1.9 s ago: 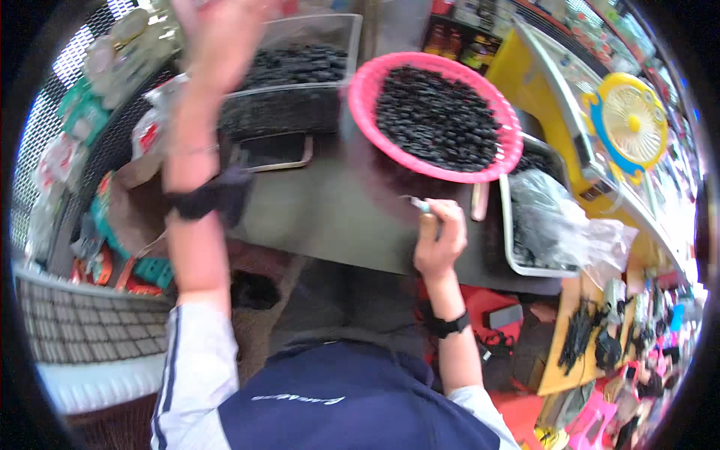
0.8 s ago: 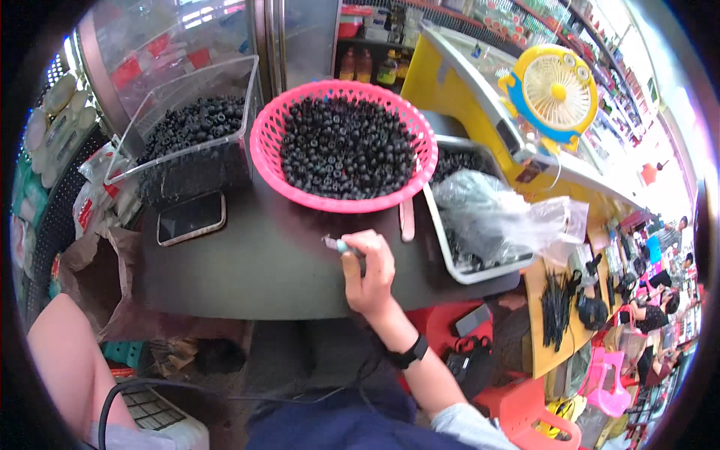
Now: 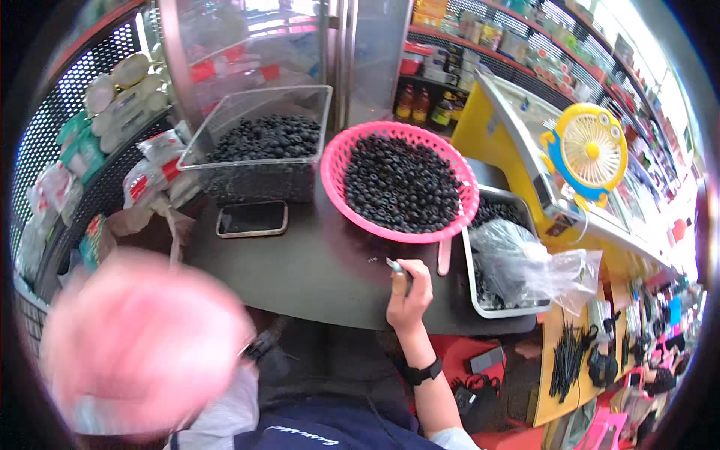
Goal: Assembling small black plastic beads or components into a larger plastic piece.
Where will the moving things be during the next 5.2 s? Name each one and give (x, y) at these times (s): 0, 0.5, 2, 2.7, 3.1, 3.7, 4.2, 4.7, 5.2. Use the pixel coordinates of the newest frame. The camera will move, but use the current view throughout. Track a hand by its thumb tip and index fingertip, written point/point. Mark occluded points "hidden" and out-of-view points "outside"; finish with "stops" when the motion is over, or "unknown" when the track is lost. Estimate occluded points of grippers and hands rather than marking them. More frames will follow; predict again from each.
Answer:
small teal craft knife: (399, 269) (410, 267) (371, 282) (373, 281) (372, 283) (372, 285) (389, 278) (382, 280) (374, 283)
left hand: (190, 318)/(204, 287) (380, 203)/(384, 198) (354, 282)/(353, 266) (356, 285)/(357, 268) (355, 286)/(355, 270) (355, 289)/(355, 273) (358, 287)/(355, 272) (346, 274)/(348, 264) (355, 283)/(356, 268)
right hand: (397, 270)/(400, 263) (407, 270)/(409, 263) (367, 285)/(369, 274) (370, 285)/(372, 275) (368, 286)/(370, 276) (367, 287)/(369, 277) (384, 278)/(387, 269) (374, 282)/(380, 272) (368, 287)/(373, 274)

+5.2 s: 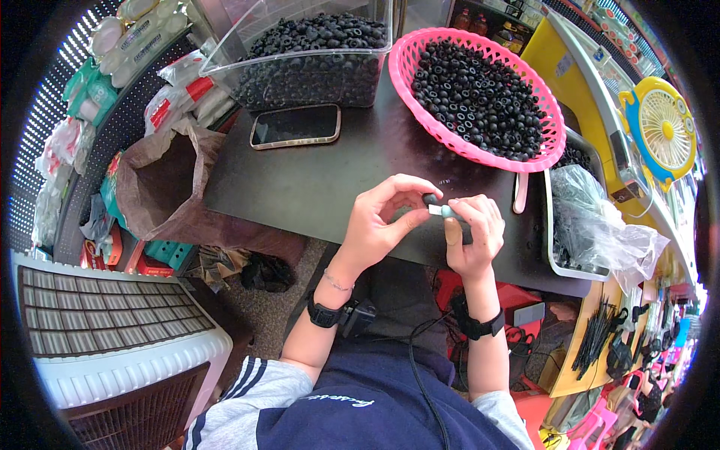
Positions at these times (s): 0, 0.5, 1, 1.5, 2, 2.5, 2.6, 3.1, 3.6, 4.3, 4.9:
small teal craft knife: (451, 213) (451, 212) (450, 211) (445, 213) (446, 212) (447, 211) (451, 212) (476, 206) (497, 213) (505, 207) (451, 211)
black plastic bead: (430, 199) (428, 200) (428, 203) (422, 205) (422, 205) (424, 205) (428, 204) (302, 10) hidden hidden hidden
black plastic bead: hidden hidden hidden hidden hidden hidden hidden hidden hidden (499, 104) (419, 188)
left hand: (429, 210)/(432, 191) (423, 208)/(433, 189) (427, 215)/(435, 189) (422, 213)/(429, 192) (424, 212)/(429, 194) (425, 213)/(431, 194) (430, 213)/(434, 193) (303, 12)/(298, 8) (485, 138)/(500, 124) (505, 111)/(502, 104) (410, 190)/(418, 174)
right hand: (441, 216)/(452, 201) (441, 215)/(451, 202) (440, 215)/(450, 202) (438, 217)/(443, 201) (440, 218)/(444, 202) (440, 216)/(448, 200) (443, 215)/(454, 200) (470, 211)/(480, 203) (483, 212)/(498, 204) (495, 207)/(503, 199) (447, 215)/(456, 201)

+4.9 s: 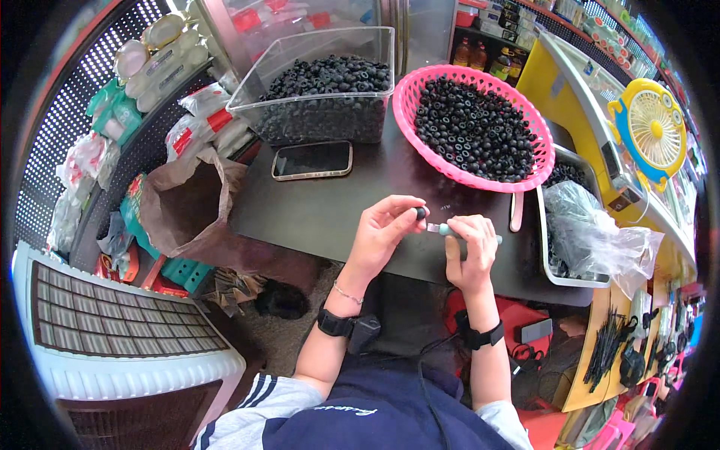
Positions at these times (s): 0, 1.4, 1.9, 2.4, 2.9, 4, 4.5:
small teal craft knife: (449, 231) (442, 233) (466, 228) (466, 224) (465, 219) (492, 231) (497, 222)
left hand: (412, 215)/(419, 200) (427, 233)/(429, 214) (431, 233)/(429, 215) (415, 222)/(418, 217) (294, 51)/(286, 48) (494, 172)/(501, 166) (483, 133)/(483, 122)
right hand: (446, 235)/(452, 222) (437, 239)/(441, 223) (460, 230)/(471, 219) (460, 226)/(469, 215) (461, 224)/(469, 212) (478, 224)/(494, 220) (490, 223)/(495, 211)

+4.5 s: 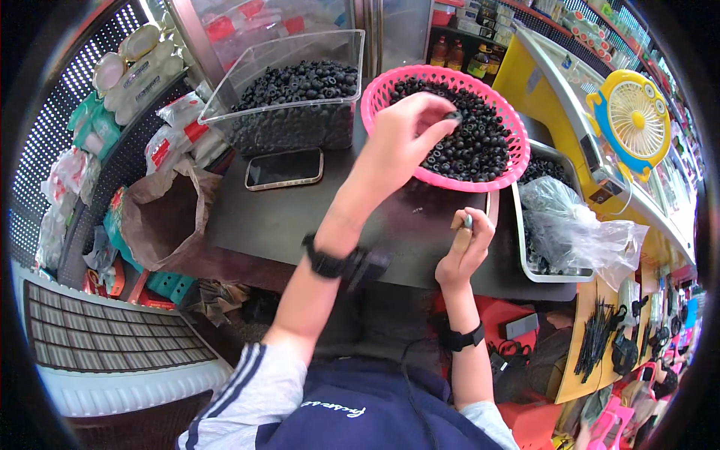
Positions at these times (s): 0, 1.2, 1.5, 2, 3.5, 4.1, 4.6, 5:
small teal craft knife: (468, 223) (412, 240) (412, 240) (428, 234) (428, 230) (452, 234) (476, 231) (472, 223)
black plastic bead: (454, 117) (394, 234) (393, 235) (393, 231) hidden hidden hidden hidden
left hand: (448, 133)/(448, 122) (396, 246)/(397, 223) (398, 245)/(397, 224) (402, 241)/(396, 221) (326, 159)/(329, 150) (444, 134)/(453, 110) (482, 166)/(486, 155) (472, 147)/(473, 133)
right hand: (460, 224)/(465, 211) (409, 246)/(410, 231) (407, 247)/(409, 232) (420, 238)/(430, 226) (425, 234)/(430, 224) (450, 237)/(454, 225) (468, 231)/(469, 222) (464, 226)/(472, 216)

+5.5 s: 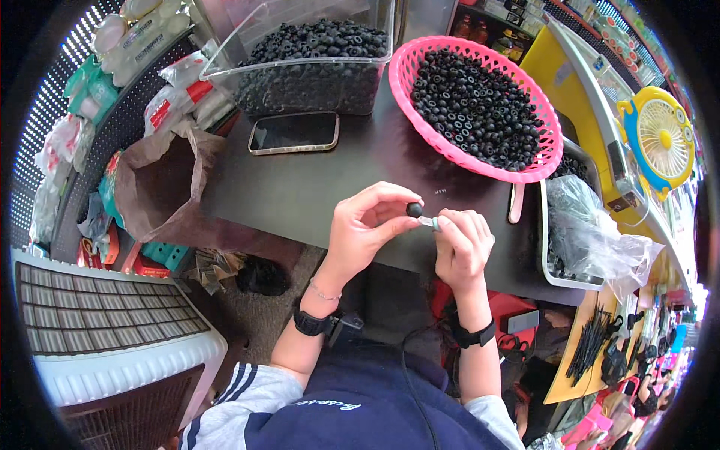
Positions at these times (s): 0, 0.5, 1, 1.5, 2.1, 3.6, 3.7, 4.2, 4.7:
small teal craft knife: (441, 225) (436, 228) (438, 227) (435, 228) (454, 222) (471, 210) (471, 210) (457, 221) (441, 228)
black plastic bead: (414, 209) (414, 217) (417, 215) (414, 218) (423, 223) hidden hidden hidden hidden
black plastic bead: hidden hidden hidden hidden hidden hidden hidden (436, 197) (418, 217)
left hand: (414, 223)/(413, 200) (413, 229)/(418, 206) (416, 229)/(421, 206) (420, 231)/(418, 209) (429, 237)/(426, 212) (442, 130)/(443, 124) (442, 129)/(443, 123) (434, 208)/(438, 183) (417, 229)/(417, 205)
right hand: (433, 229)/(440, 216) (430, 232)/(437, 219) (430, 231)/(439, 219) (429, 236)/(430, 222) (448, 225)/(460, 215) (466, 215)/(477, 207) (467, 214)/(477, 206) (451, 225)/(466, 213) (433, 232)/(442, 219)

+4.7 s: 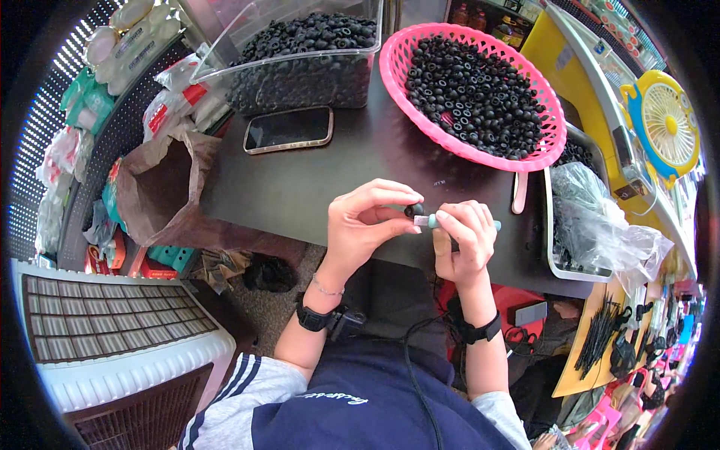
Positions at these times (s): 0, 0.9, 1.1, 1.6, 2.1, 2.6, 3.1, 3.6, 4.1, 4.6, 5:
small teal craft knife: (439, 222) (437, 222) (436, 222) (436, 220) (469, 209) (466, 203) (484, 216) (486, 210) (488, 208) (449, 211) (438, 217)
black plastic bead: (414, 210) (414, 213) (415, 213) (414, 216) (423, 214) (314, 44) hidden hidden hidden hidden hidden
black plastic bead: hidden hidden hidden hidden hidden hidden hidden hidden (463, 120) (417, 200) (413, 207)
left hand: (414, 223)/(413, 198) (418, 225)/(418, 204) (418, 226)/(416, 204) (418, 227)/(417, 206) (417, 211)/(424, 199) (308, 47)/(310, 34) (486, 122)/(495, 113) (480, 128)/(485, 123) (464, 129)/(468, 112) (419, 211)/(419, 189) (424, 221)/(423, 195)
right hand: (432, 226)/(438, 212) (430, 228)/(435, 213) (429, 228)/(433, 213) (427, 226)/(433, 212) (462, 214)/(472, 200) (460, 208)/(468, 197) (480, 222)/(487, 205) (482, 215)/(487, 200) (487, 214)/(489, 199) (447, 215)/(450, 203) (435, 221)/(437, 206)

